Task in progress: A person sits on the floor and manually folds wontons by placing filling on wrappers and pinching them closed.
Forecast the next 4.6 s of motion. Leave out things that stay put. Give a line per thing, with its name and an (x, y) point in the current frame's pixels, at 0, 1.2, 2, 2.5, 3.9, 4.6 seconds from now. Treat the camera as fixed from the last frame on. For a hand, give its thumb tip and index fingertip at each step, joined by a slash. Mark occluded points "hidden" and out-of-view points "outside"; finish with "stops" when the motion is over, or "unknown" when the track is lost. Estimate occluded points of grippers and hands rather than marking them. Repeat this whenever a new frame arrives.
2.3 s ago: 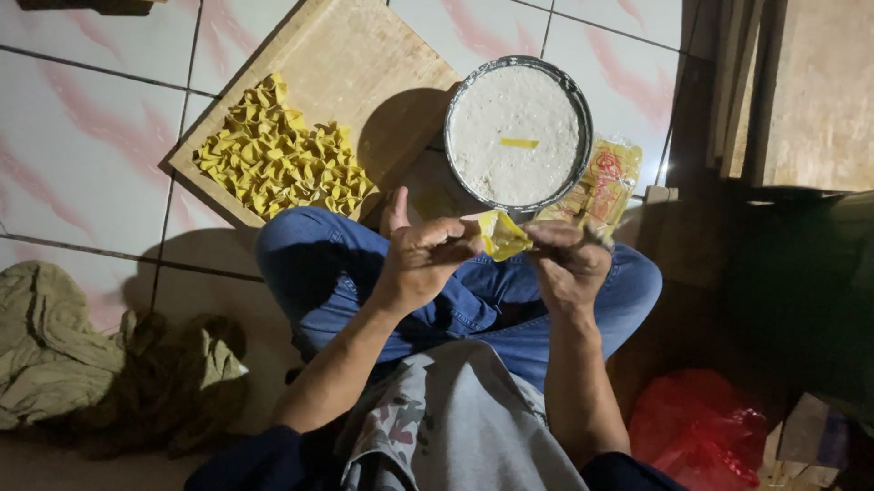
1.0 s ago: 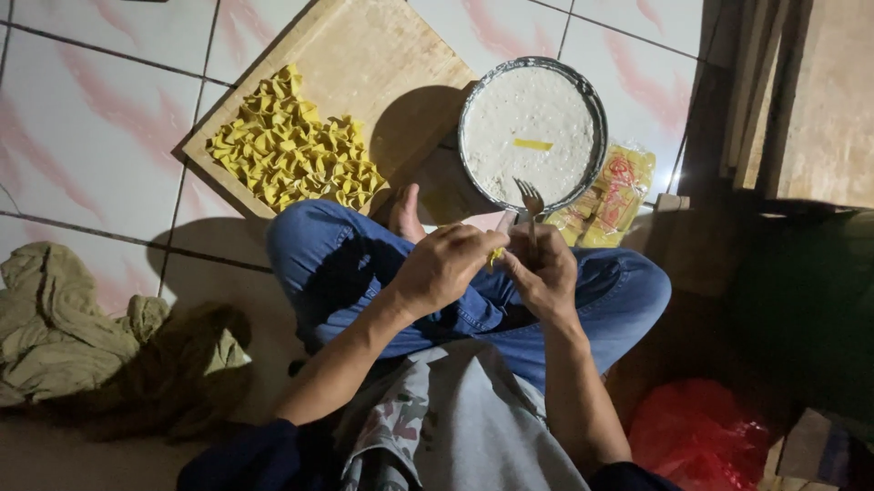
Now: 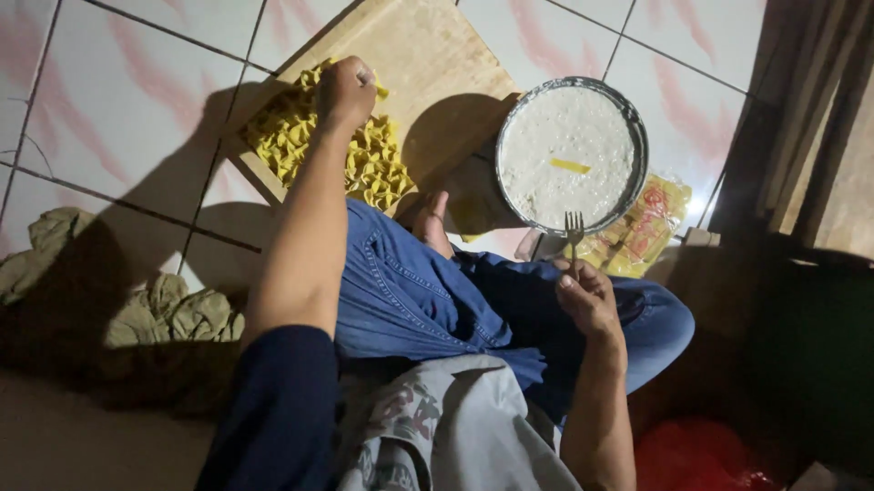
metal fork: (574, 240) (580, 243) (573, 240) (574, 244) (534, 210) (533, 214)
stack of yellow wonton wrappers: (468, 215) hidden hidden hidden (495, 226) (501, 235)
left hand: (366, 90)/(374, 88) (475, 230)/(473, 220) (467, 224)/(461, 220) (462, 214)/(456, 211) (494, 242)/(476, 204) (501, 231)/(484, 222)
right hand: (563, 279)/(556, 269) (567, 277)/(561, 264) (562, 276)/(556, 263) (561, 280)/(558, 270) (496, 238)/(499, 238) (506, 235)/(504, 224)

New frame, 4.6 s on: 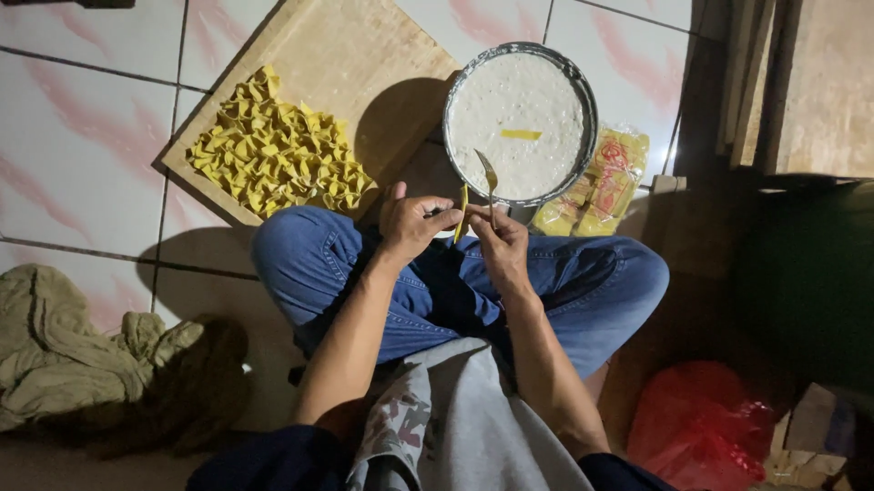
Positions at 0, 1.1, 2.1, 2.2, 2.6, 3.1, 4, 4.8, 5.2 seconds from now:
metal fork: (490, 187) hidden (524, 189) (530, 188) (522, 184) (519, 191) (670, 157) (522, 196) (520, 191)
stack of yellow wonton wrappers: (462, 214) (543, 206) (600, 204) stops
yellow wonton wrapper: hidden (457, 203) (494, 230) (490, 234) (478, 232) (475, 230) (462, 232) (420, 188) (421, 191)
thin bunch of yellow wonton wrappers: hidden hidden hidden hidden hidden hidden (616, 198) (581, 200) (581, 200)
left hand: (463, 210)/(447, 204) (444, 186)/(427, 192) (492, 247)/(485, 225) (491, 247)/(484, 231) (473, 238)/(476, 240) (484, 245)/(482, 244) (460, 222)/(454, 203) (398, 161)/(412, 168) (404, 169)/(411, 178)
right hand: (468, 213)/(464, 202) (555, 206)/(563, 214) (482, 232)/(489, 239) (485, 233)/(491, 240) (480, 241)/(484, 234) (488, 245)/(486, 236) (626, 197)/(627, 196) (551, 215)/(527, 207) (552, 215)/(529, 205)

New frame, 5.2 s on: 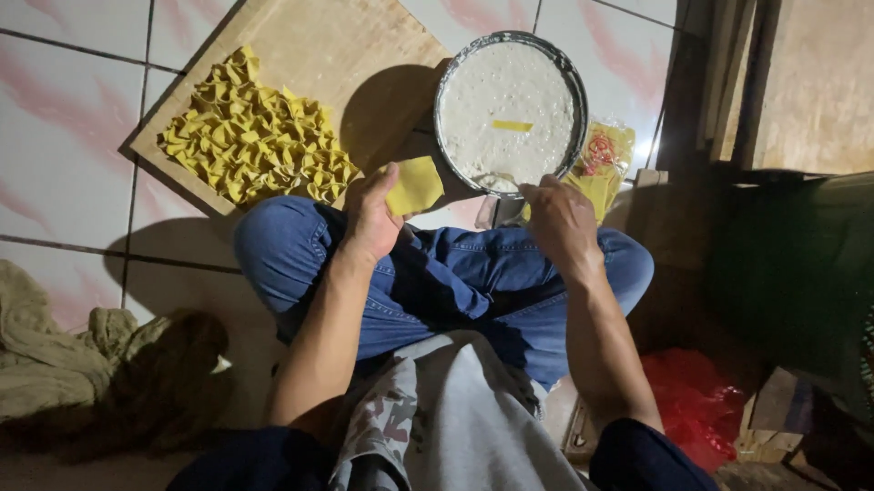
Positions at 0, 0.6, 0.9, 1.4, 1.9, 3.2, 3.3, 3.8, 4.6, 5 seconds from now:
metal fork: (511, 185) (524, 190) (521, 191) (512, 191) (461, 199) (485, 221) (484, 218) (506, 225) (491, 229) (501, 224)
yellow wonton wrapper: (414, 185) (412, 192) (411, 190) (410, 190) (436, 189) (442, 190) (446, 192) (438, 196) (455, 220) (466, 237)
left hand: (396, 162)/(403, 171) (399, 168)/(402, 175) (399, 166)/(403, 172) (393, 167)/(397, 170) (397, 166)/(405, 172) (419, 164)/(411, 172) (424, 174)/(395, 168) (420, 173)/(383, 171) (449, 189)/(434, 183) (472, 213)/(478, 231)
right hand: (542, 210)/(519, 199) (560, 215)/(542, 210) (550, 216)/(549, 220) (534, 203)/(520, 192) (487, 232)/(481, 211) (517, 245)/(502, 231) (516, 242)/(498, 227) (544, 251)/(524, 239) (536, 239)/(527, 235) (538, 227)/(537, 234)

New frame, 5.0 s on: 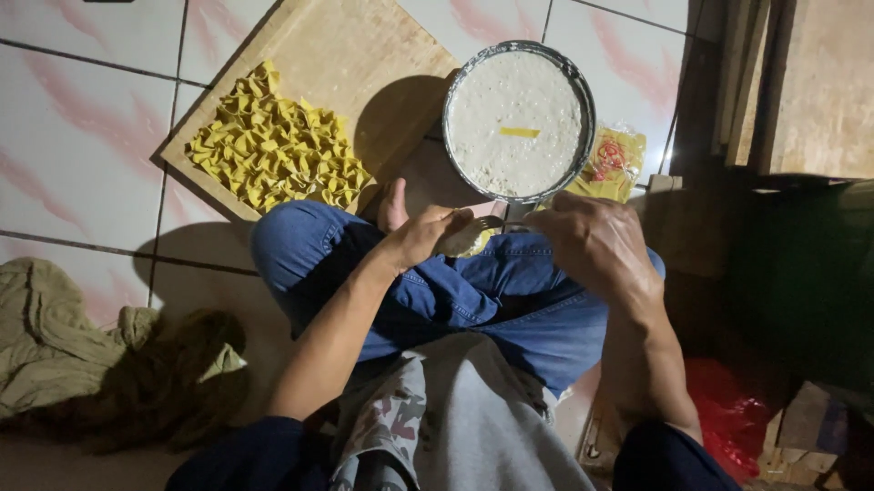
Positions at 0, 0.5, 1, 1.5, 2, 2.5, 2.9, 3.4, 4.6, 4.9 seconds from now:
metal fork: (507, 224) (530, 221) (509, 222) (474, 231) (496, 234) (528, 218) (541, 219) (568, 234) (550, 247) (537, 253)
yellow wonton wrapper: (472, 237) (457, 222) (464, 229) (457, 197) (445, 194) (468, 213) (481, 231) (495, 224) (493, 255) (489, 263)
left hand: (478, 213)/(485, 232) (449, 196)/(403, 175) (460, 199)/(464, 211) (431, 172)/(399, 173) (419, 171)/(417, 177) (447, 191)/(398, 170) (472, 223)/(487, 205) (479, 243)/(472, 215) (497, 255)/(486, 252) (490, 260)/(484, 260)
right hand: (543, 226)/(543, 234) (568, 235)/(556, 237) (553, 230)/(543, 232) (500, 257)/(489, 245) (521, 267)/(513, 254) (502, 234)/(511, 211) (500, 232)/(507, 219) (534, 241)/(561, 242) (490, 258)/(505, 242) (482, 266)/(499, 247)

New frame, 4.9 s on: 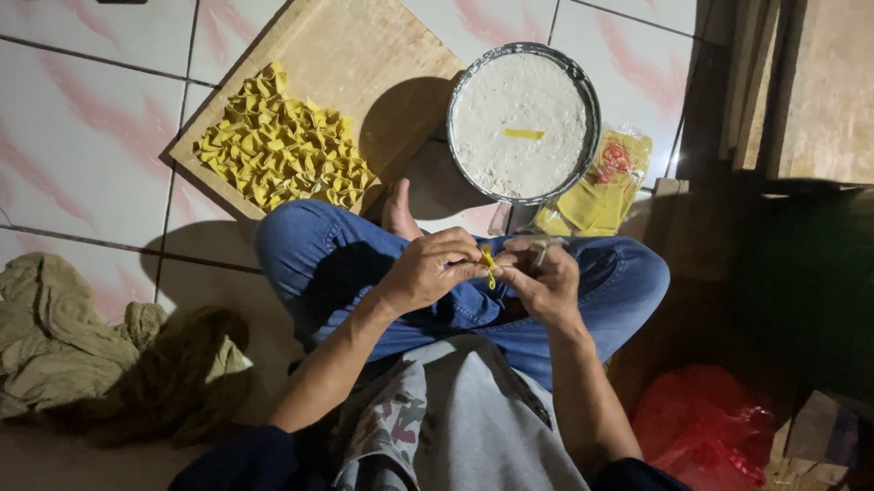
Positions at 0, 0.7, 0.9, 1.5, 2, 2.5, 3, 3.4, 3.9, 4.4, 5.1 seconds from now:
metal fork: (538, 255) (525, 218) (523, 216) (523, 213) (604, 195) (651, 200) (611, 169) (620, 172) (625, 185) (591, 192) (669, 191)
yellow wonton wrapper: (489, 265) (487, 254) (485, 255) (486, 261) (396, 145) (357, 163) (363, 164) (371, 164) stops
thin bunch of yellow wonton wrappers: (586, 205) (586, 205) (586, 205) (586, 205) (586, 205) (586, 205) (583, 212) (596, 194) (568, 209) (542, 217) (617, 202)
yellow wonton wrapper: hidden hidden hidden hidden hidden hidden hidden hidden (559, 209) (528, 208) (478, 203)
left hand: (491, 262)/(484, 261) (486, 256)/(501, 228) (482, 258)/(503, 233) (482, 257)/(510, 247) (391, 136)/(397, 137) (370, 157)/(374, 155) (377, 140)/(374, 126) (461, 187)/(469, 179) (557, 230)/(557, 214) (534, 225)/(535, 221) (443, 182)/(446, 181)
right hand: (483, 268)/(500, 249) (490, 255)/(509, 215) (489, 258)/(508, 219) (492, 254)/(519, 212) (568, 233)/(585, 208) (623, 228)/(626, 213) (597, 204)/(608, 193) (605, 200)/(611, 199) (556, 219)/(561, 211) (538, 234)/(543, 221) (638, 199)/(644, 202)

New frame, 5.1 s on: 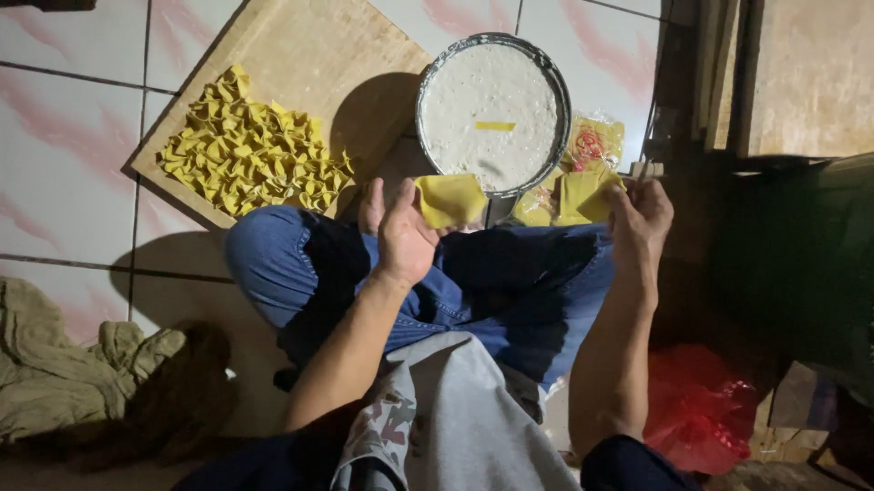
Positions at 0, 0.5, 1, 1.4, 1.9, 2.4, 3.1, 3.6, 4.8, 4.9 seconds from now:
metal fork: (642, 177) (537, 182) (485, 187) (483, 186) (477, 182) (463, 191) (466, 202) (478, 170) (476, 196) (478, 207)
thin bunch of yellow wonton wrappers: (590, 191) (560, 186) stops
yellow wonton wrapper: (451, 200) (399, 182) (398, 182) (401, 184) (400, 184) (412, 184) (411, 179) (397, 184) (407, 174) (414, 178)
left hand: (413, 180)/(417, 179) (374, 159)/(385, 166) (379, 158)/(387, 167) (377, 157)/(389, 168) (376, 158)/(389, 167) (390, 160)/(398, 168) (387, 156)/(391, 162) (371, 160)/(381, 168) (377, 154)/(387, 162) (392, 154)/(396, 165)
right hand: (612, 187)/(619, 189) (560, 216)/(545, 186) (504, 211)/(486, 194) (512, 210)/(491, 193) (499, 201)/(484, 191) (492, 220)/(481, 208) (500, 229)/(484, 214) (507, 199)/(489, 183) (506, 231)/(490, 215) (510, 228)/(495, 218)

